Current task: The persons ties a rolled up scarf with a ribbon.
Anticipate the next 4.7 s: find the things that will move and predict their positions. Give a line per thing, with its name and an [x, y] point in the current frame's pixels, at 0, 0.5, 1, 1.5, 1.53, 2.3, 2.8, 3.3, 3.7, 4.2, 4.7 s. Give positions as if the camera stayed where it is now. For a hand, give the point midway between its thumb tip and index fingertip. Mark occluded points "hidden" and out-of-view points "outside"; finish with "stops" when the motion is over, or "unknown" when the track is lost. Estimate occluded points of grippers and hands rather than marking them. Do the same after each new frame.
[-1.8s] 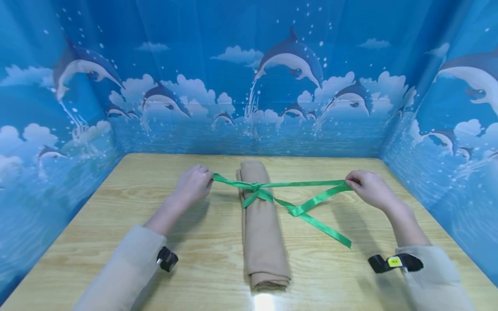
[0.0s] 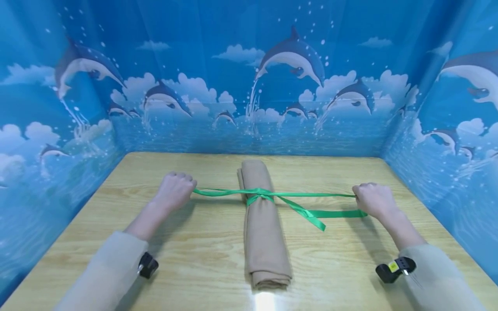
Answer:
left hand: [184, 188] [182, 191] [176, 196] [174, 199] [174, 200] [169, 197] [160, 196] [148, 196] [139, 194] stops
right hand: [361, 198] [363, 200] [365, 201] [364, 203] [365, 203] [363, 201] [369, 201] [377, 203] stops

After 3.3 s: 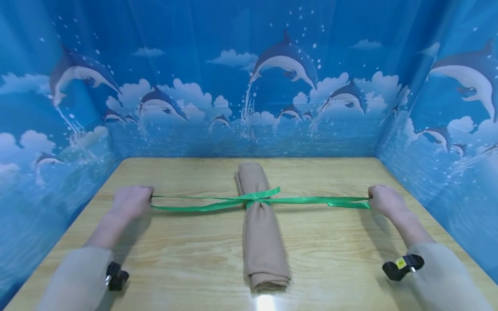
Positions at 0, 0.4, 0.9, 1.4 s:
left hand: [145, 201] [136, 199] stops

